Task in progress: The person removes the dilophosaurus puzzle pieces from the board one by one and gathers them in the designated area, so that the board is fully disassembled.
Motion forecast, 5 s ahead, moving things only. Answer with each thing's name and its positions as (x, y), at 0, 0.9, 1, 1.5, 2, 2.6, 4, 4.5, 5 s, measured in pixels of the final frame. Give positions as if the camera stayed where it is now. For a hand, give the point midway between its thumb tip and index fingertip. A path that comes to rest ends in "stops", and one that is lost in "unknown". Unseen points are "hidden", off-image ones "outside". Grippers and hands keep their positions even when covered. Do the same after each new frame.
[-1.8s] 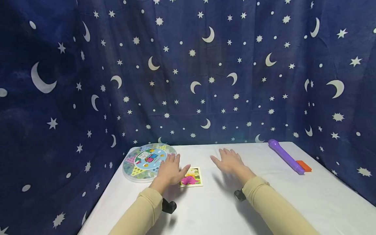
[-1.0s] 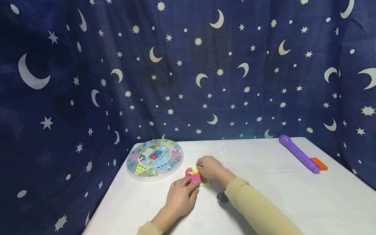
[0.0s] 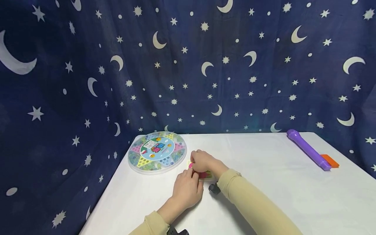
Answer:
pink dinosaur head puzzle piece: (191, 165) (192, 162) (193, 161) (210, 155) (217, 156) (217, 155) hidden hidden hidden
right hand: (194, 165) (194, 161) (195, 162) (211, 153) (219, 154) (217, 154) (199, 165) (198, 165) (198, 162)

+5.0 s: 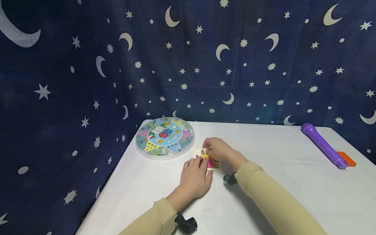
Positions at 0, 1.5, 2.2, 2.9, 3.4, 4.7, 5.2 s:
cream puzzle piece with a pink spot: (204, 151) (235, 146) (239, 148) (241, 149) stops
cream and dark green corner puzzle piece: (215, 153) (215, 153) (215, 153) (215, 153) hidden (217, 153) (237, 151)
right hand: (206, 152) (240, 145) (244, 148) (220, 150) (215, 154) (218, 150) (238, 147)

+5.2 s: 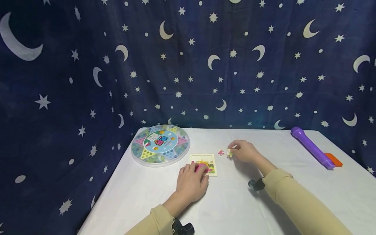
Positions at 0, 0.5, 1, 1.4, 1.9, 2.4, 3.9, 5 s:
cream and dark green corner puzzle piece: (230, 154) (245, 154) (249, 155) (246, 154) (249, 155) stops
pink and green edge puzzle piece: hidden (195, 165) (195, 165) (195, 165) (195, 165) (195, 165) (201, 161) (222, 163)
left hand: (208, 173) (207, 176) (206, 180) stops
right hand: (232, 151) (247, 151) (252, 155) (246, 154) (208, 160) (197, 165) (202, 161) (224, 163)

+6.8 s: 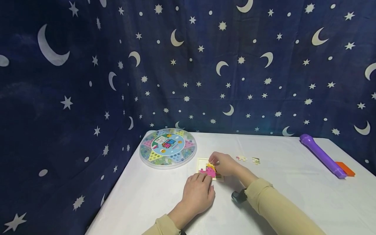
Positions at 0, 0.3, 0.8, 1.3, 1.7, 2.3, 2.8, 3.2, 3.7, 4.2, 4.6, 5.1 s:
pink and yellow center puzzle piece: (210, 167) (210, 167) (210, 167) (217, 167) (228, 167) (240, 168) (244, 169) stops
right hand: (214, 166) (213, 166) (211, 164) (219, 163) (230, 164) (242, 166) (246, 168) (243, 168) (228, 167) (218, 168) stops

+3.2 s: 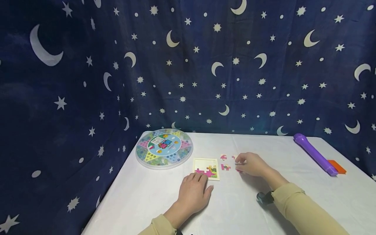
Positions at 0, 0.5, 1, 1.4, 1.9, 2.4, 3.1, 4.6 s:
orange and green edge puzzle piece: (212, 169) (212, 169) (212, 169) (212, 169) (211, 169) (211, 168) (213, 166) (245, 168)
right hand: (238, 167) (224, 167) (214, 167) (213, 168) (213, 169) (214, 169) (217, 167) (250, 168)

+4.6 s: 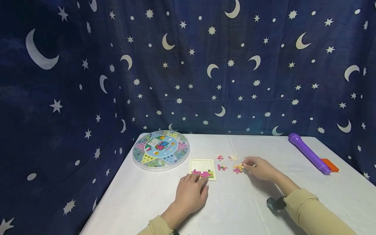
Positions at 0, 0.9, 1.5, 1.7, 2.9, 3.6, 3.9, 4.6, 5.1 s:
orange and green edge puzzle piece: (240, 168) (250, 170) (250, 170) (250, 170) (250, 170) (250, 170) (250, 170) (250, 170) hidden
pink and green corner puzzle piece: (196, 173) (196, 173) (196, 173) (196, 173) (195, 174) (195, 173) (195, 173) (201, 171) (212, 169)
left hand: (209, 183) (209, 184) (206, 186) (204, 186) (201, 187) (203, 187) stops
right hand: (246, 168) (256, 169) (233, 168) (221, 170) (197, 174) (197, 173) (198, 172) (202, 168) (215, 167)

